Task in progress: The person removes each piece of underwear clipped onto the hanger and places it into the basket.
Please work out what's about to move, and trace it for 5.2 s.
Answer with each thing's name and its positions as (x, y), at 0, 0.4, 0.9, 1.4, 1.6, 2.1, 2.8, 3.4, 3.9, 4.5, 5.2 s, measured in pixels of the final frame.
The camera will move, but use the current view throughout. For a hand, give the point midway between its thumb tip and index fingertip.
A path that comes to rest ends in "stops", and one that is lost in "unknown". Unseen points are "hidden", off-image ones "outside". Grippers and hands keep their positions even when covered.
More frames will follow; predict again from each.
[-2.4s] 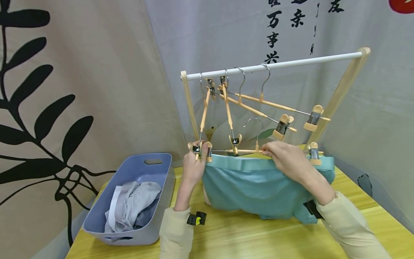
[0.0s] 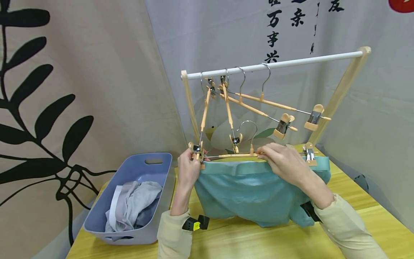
teal underwear: (259, 192) (259, 192) (259, 192) (259, 192) (260, 194) (285, 206) (286, 206) (286, 207) (285, 208) stops
wooden clip hanger: (252, 155) (252, 155) (251, 155) (251, 155) (252, 155) (251, 155) (251, 155) (249, 158) (248, 160) (247, 159) (243, 163)
left hand: (198, 154) (199, 153) (198, 153) (196, 154) (197, 153) (198, 153) (197, 147) (221, 154) (231, 160) (225, 163) (220, 168)
right hand: (254, 156) (254, 156) (254, 156) (255, 156) (254, 156) (254, 157) (254, 158) (251, 160) (251, 161) (248, 161) (279, 144)

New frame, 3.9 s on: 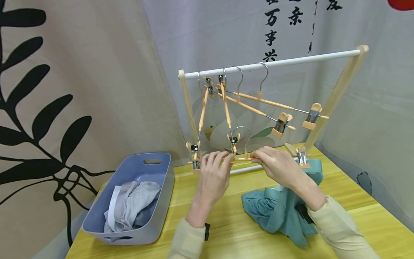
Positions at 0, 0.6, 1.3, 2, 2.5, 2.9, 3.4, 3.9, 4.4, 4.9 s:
wooden clip hanger: (246, 159) (245, 158) (241, 162) stops
left hand: (229, 159) (223, 163) (218, 168) stops
right hand: (249, 161) (246, 161) (277, 144) (281, 150) stops

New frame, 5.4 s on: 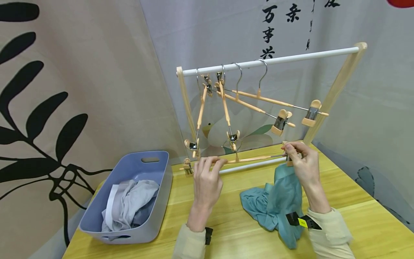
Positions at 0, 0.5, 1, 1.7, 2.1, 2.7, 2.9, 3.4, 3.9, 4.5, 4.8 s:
teal underwear: (277, 204) (277, 205) (271, 211) (271, 211) (271, 211) (271, 211) (271, 211) (271, 211) (278, 211) (278, 210) (274, 209)
wooden clip hanger: (237, 160) (237, 161) (237, 161) (236, 160) (236, 161) (240, 160) (243, 157) (248, 155) (251, 157) stops
left hand: (215, 165) (215, 165) (214, 166) (213, 167) (214, 166) (224, 166) (237, 172) (267, 191) (280, 206) (271, 205) (266, 203)
right hand: (279, 146) (279, 146) (279, 144) (254, 151) (242, 158) (247, 158) (249, 156) (254, 154) (257, 155) stops

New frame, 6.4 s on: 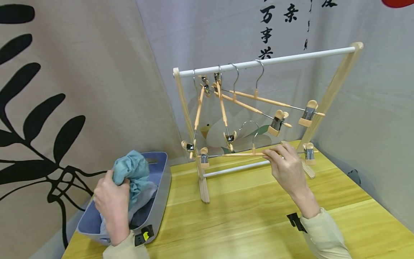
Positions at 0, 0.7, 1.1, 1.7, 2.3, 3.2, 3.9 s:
teal underwear: (132, 173) (139, 200) (129, 204) stops
wooden clip hanger: (254, 154) (256, 153) (258, 152) (263, 150) (279, 138) (309, 101) (296, 85)
left hand: (118, 175) (132, 181) (160, 168) (188, 150) (191, 144) stops
right hand: (260, 153) (262, 153) (264, 152) (269, 149) (285, 138) (318, 100) (303, 82)

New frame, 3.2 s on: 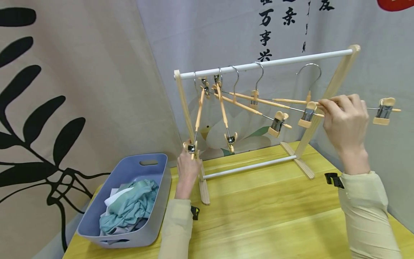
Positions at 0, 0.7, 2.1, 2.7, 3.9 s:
wooden clip hanger: (308, 102) (295, 86) (281, 93) stops
left hand: (191, 146) (191, 146) (192, 147) (191, 148) (182, 154)
right hand: (316, 101) (302, 84) (292, 99) (292, 118) (204, 177)

